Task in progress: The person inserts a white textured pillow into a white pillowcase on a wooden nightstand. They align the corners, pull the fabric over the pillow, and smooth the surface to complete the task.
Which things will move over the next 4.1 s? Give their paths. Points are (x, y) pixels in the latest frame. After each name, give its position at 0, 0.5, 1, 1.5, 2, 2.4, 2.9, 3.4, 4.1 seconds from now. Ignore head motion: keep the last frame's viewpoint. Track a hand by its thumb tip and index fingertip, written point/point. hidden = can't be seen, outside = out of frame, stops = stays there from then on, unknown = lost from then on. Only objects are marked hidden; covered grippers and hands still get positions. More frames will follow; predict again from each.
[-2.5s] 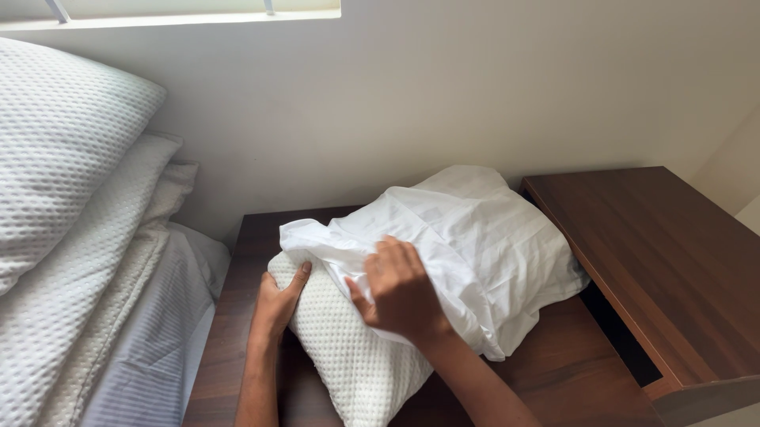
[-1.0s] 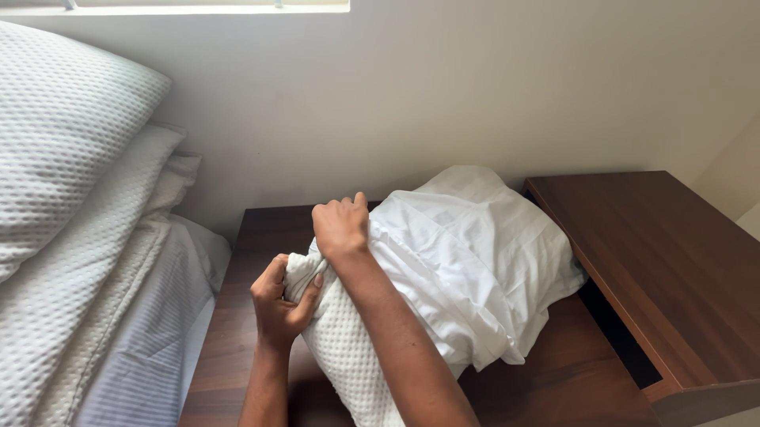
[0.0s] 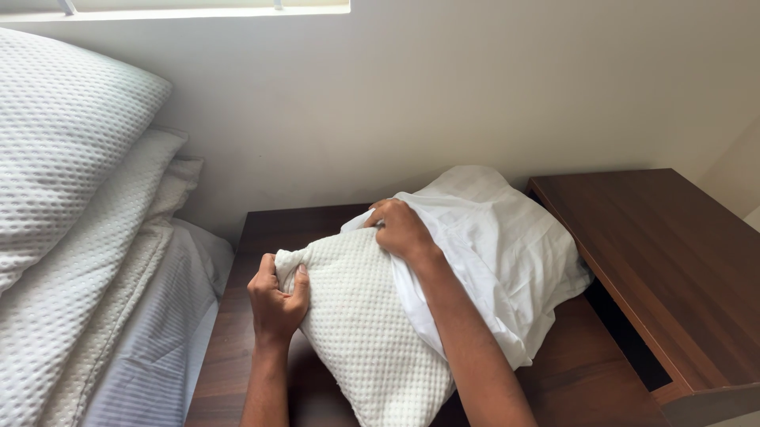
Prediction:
white textured pillow: (366, 316) (359, 323) (356, 320) (333, 295) (332, 277) (333, 277) (340, 273) (326, 262) (327, 255)
left hand: (301, 265)/(293, 269) (287, 268)/(284, 270) (282, 265)/(279, 264) (277, 263)/(249, 261) (320, 271)/(279, 289) (334, 285)/(283, 268) (325, 277)/(275, 258) (373, 329)/(362, 259) (387, 317)/(357, 250)
right hand: (386, 233)/(362, 226) (391, 285)/(368, 248) (406, 356)/(378, 276) (363, 315)/(357, 262) (360, 289)/(361, 250) (376, 298)/(362, 255) (400, 286)/(381, 255) (400, 319)/(370, 255) (395, 324)/(376, 266)

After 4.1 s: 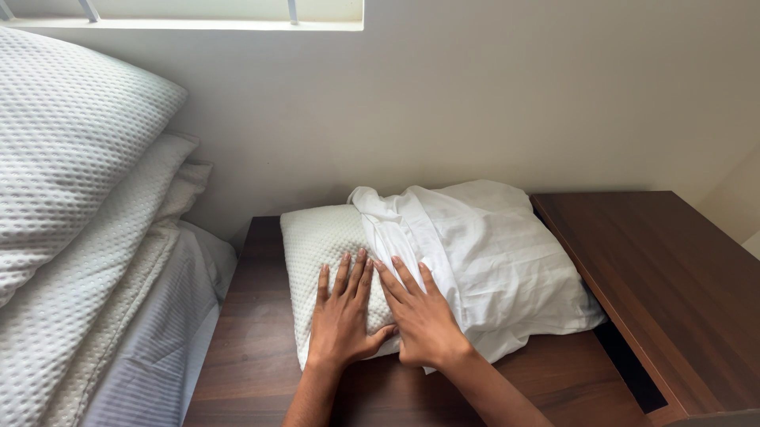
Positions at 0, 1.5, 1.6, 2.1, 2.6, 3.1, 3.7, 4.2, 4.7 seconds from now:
left hand: (395, 328)/(367, 259) (392, 347)/(376, 278) (385, 349)/(376, 283) (387, 319)/(383, 283) (398, 323)/(396, 281) (395, 300)/(396, 277) stops
right hand: (403, 336)/(386, 277) (412, 335)/(384, 292) (414, 331)/(385, 292) (421, 323)/(390, 283) (418, 302)/(398, 266) (427, 304)/(402, 267) (435, 312)/(401, 269) (424, 297)/(405, 264) (455, 316)/(424, 283)

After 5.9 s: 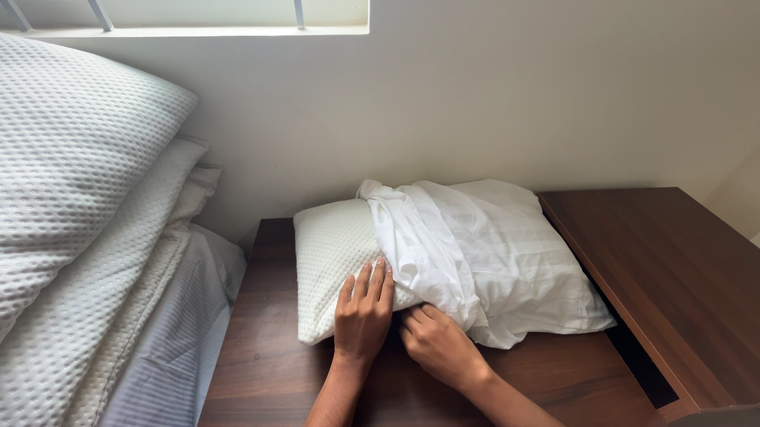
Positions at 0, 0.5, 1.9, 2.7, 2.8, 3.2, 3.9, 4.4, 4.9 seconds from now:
white textured pillow: (347, 256) (350, 256) (370, 257) (364, 261) (365, 259) (365, 279) (390, 291) (397, 318) (407, 336)
white pillowcase: (493, 256) (497, 252) (512, 249) (505, 248) (506, 246) (512, 246) (514, 247) (515, 247) (496, 238)
left hand: (384, 287)/(386, 268) (383, 286)/(387, 270) (381, 292)/(388, 272) (387, 298)/(390, 281) (390, 299)/(392, 281) (421, 321)/(416, 304) (370, 276)/(365, 249) (380, 281)/(349, 282) (357, 269)/(338, 269)
right hand: (414, 341)/(419, 342) (464, 331)/(464, 337) (490, 287)/(478, 270) (456, 271)/(462, 253) (457, 271)/(459, 261) (447, 270)/(446, 237) (446, 270)/(460, 236) (451, 267)/(463, 237) (452, 265)/(458, 247)

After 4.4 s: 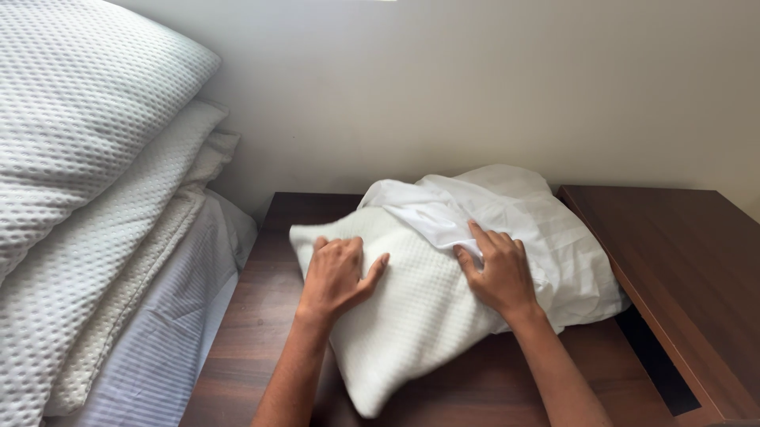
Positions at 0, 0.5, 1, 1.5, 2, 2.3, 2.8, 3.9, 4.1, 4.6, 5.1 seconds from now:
white textured pillow: (401, 297) (410, 316) (412, 319) (406, 323) (397, 332) (394, 327) (395, 322) (405, 319) stops
white pillowcase: (525, 237) (507, 226) (506, 226) (503, 229) (496, 239) (495, 239) (508, 246) (516, 245) (515, 244) (520, 240) (517, 236)
left hand: (387, 259)/(357, 259) (365, 246)/(347, 246) (366, 246)/(341, 281) (367, 251)/(350, 257) (359, 260)/(342, 271) (361, 261)/(341, 274) (364, 259)/(339, 276) (361, 252)/(343, 273) (365, 251)/(343, 270) (376, 257)/(345, 265) (373, 257)/(340, 267)
right hand: (459, 253)/(473, 225) (459, 250)/(467, 233) (473, 244)/(468, 238) (430, 229)/(426, 210) (365, 257)/(351, 246) (359, 241)/(368, 231) (417, 202)/(416, 205) (410, 219)/(409, 219) (419, 229)/(407, 211) (433, 258)/(430, 225) (451, 284)/(440, 236)

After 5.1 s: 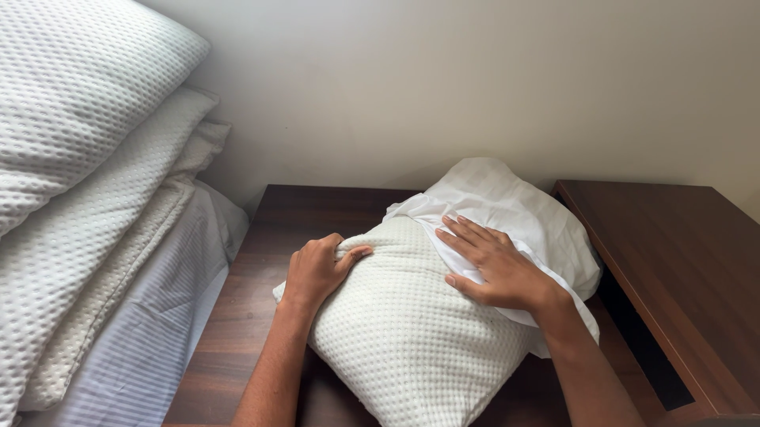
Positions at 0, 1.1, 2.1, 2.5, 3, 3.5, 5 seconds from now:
white textured pillow: (406, 313) (407, 298) (384, 256) (375, 247) (378, 236) (377, 226) (380, 216)
white pillowcase: (518, 234) (529, 239) (525, 249) (527, 248) (524, 248) (524, 245) (515, 241)
left hand: (373, 253)/(340, 263) (447, 328)/(397, 256) (359, 263)/(367, 221) (405, 299)/(403, 236) (400, 302)/(402, 230) (407, 307)/(421, 232) (383, 252)/(397, 230)
right hand: (451, 281)/(440, 232) (433, 260)/(437, 218) (423, 272)/(432, 227) (424, 264)/(433, 222) (422, 265)/(432, 224) (448, 309)/(426, 230) (442, 298)/(417, 268)

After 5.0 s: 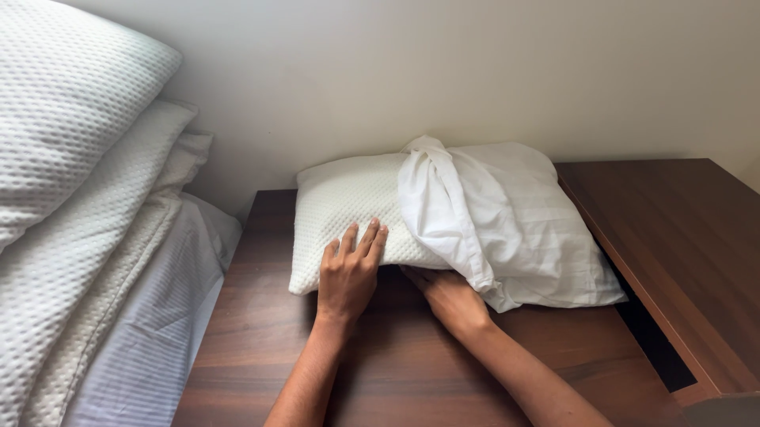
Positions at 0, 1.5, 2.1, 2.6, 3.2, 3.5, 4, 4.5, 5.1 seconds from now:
white textured pillow: (361, 213) (360, 217) (356, 219) (353, 222) (373, 223) (372, 222) (372, 220) (369, 217) (372, 242)
white pillowcase: (503, 225) (510, 223) (509, 223) (507, 221) (520, 218) stops
left hand: (367, 249)/(380, 226) (366, 256)/(382, 232) (406, 277)/(416, 246) (402, 275)/(419, 244) (394, 266)/(411, 242) (394, 265)/(410, 242) (395, 267)/(411, 240) (380, 261)/(396, 226) (420, 288)/(422, 261)
right hand: (435, 289)/(407, 261) (424, 258)/(450, 210) (462, 284)/(446, 217) (463, 264)/(436, 215) (515, 258)/(484, 200) (501, 276)/(483, 202) (510, 261)/(495, 197) (467, 267)/(455, 211) (455, 248)/(451, 207)

